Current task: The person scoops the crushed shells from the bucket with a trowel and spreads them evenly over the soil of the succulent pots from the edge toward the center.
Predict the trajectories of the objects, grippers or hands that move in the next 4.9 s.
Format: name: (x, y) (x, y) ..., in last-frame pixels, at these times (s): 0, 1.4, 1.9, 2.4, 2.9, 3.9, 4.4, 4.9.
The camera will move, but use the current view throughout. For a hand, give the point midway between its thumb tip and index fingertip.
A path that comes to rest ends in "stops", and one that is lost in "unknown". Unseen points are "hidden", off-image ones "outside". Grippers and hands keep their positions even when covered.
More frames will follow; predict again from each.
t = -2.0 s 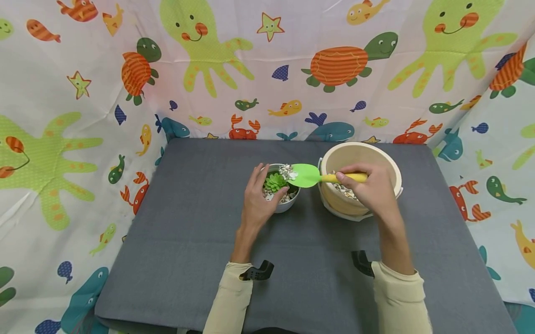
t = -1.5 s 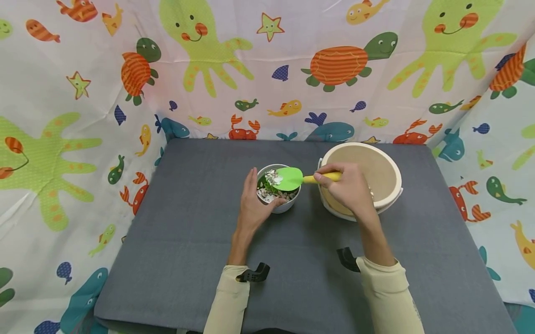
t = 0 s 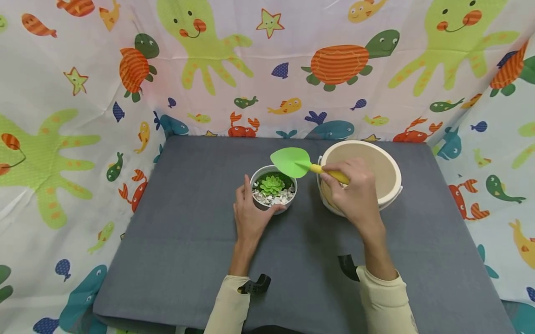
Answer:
green trowel with yellow handle: (309, 166) (378, 176) (370, 182) (362, 183) (361, 183) (372, 179) (380, 178) (382, 177)
left hand: (267, 191) (337, 177) (341, 181) (341, 182) (341, 182) (341, 181) (339, 181) (336, 178)
right hand: (322, 172) (384, 178) (375, 183) (368, 181) (366, 180) (392, 176) (403, 178) (406, 178)

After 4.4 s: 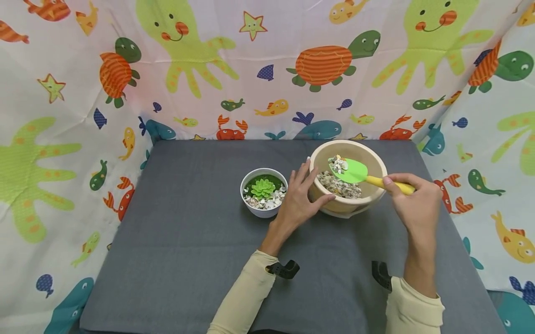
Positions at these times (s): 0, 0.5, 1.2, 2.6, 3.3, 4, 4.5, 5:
green trowel with yellow handle: (366, 177) (367, 176) (359, 177) (333, 178) (324, 179) (312, 180) (304, 180) (294, 183)
left hand: (327, 181) (323, 179) (316, 176) (297, 174) (287, 175) (275, 177) (265, 178) (258, 181)
right hand: (388, 176) (390, 177) (383, 177) (355, 177) (343, 178) (331, 179) (323, 178) (311, 180)

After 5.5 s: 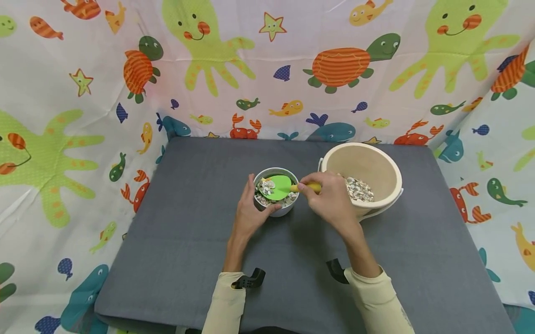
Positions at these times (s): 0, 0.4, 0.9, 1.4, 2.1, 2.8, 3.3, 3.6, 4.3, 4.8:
green trowel with yellow handle: (291, 187) (286, 186) (287, 187) (314, 174) (385, 176) (376, 181) (371, 183) (364, 184) (368, 182) (377, 182)
left hand: (267, 188) (267, 189) (268, 194) (274, 200) (328, 174) (342, 181) stops
right hand: (300, 185) (291, 190) (294, 192) (329, 181) (388, 176) (382, 185) (376, 183) (370, 182) (388, 177) (400, 179)

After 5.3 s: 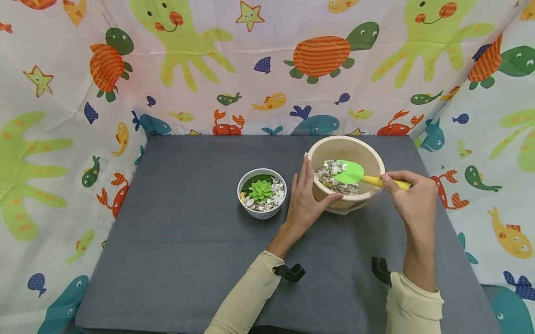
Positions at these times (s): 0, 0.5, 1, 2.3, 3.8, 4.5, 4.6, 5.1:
green trowel with yellow handle: (363, 177) (363, 177) (360, 180) (346, 180) (327, 181) (318, 184) (318, 184) (305, 185)
left hand: (326, 177) (325, 177) (314, 177) (304, 176) (287, 177) (274, 179) (271, 179) (260, 184)
right hand: (386, 173) (388, 174) (387, 178) (373, 177) (352, 177) (340, 179) (338, 180) (325, 180)

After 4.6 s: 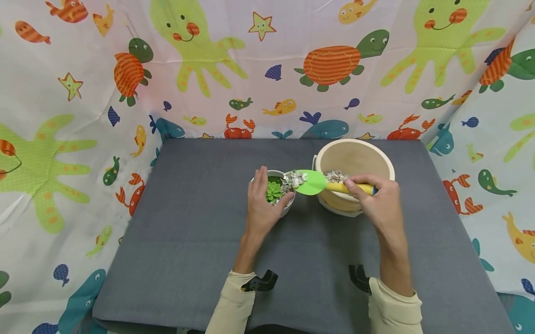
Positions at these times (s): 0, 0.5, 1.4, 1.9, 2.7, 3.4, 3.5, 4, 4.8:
green trowel with yellow handle: (326, 185) (314, 186) (287, 188) (281, 188) (314, 166) (375, 169) (375, 171) (365, 177) (353, 178)
left hand: (281, 180) (269, 185) (265, 191) (264, 192) (267, 194) (286, 190) (299, 185) (337, 181) (338, 181)
right hand: (346, 181) (334, 181) (299, 184) (287, 187) (329, 173) (381, 170) (378, 171) (368, 178) (363, 174)

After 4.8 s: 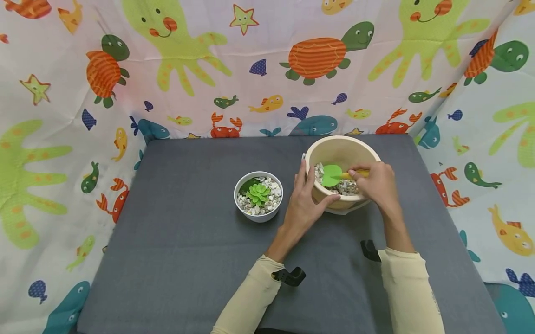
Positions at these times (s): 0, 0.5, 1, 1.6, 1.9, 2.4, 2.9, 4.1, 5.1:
green trowel with yellow handle: (343, 175) (347, 176) (359, 176) (364, 173) (365, 172) (365, 174) (355, 175) (341, 176) (323, 178)
left hand: (327, 180) (326, 180) (326, 180) (321, 179) (316, 176) (310, 177) (304, 176) (291, 177) (276, 182)
right hand: (352, 171) (365, 170) (377, 171) (386, 169) (389, 169) (392, 170) (383, 171) (367, 172) (346, 175)

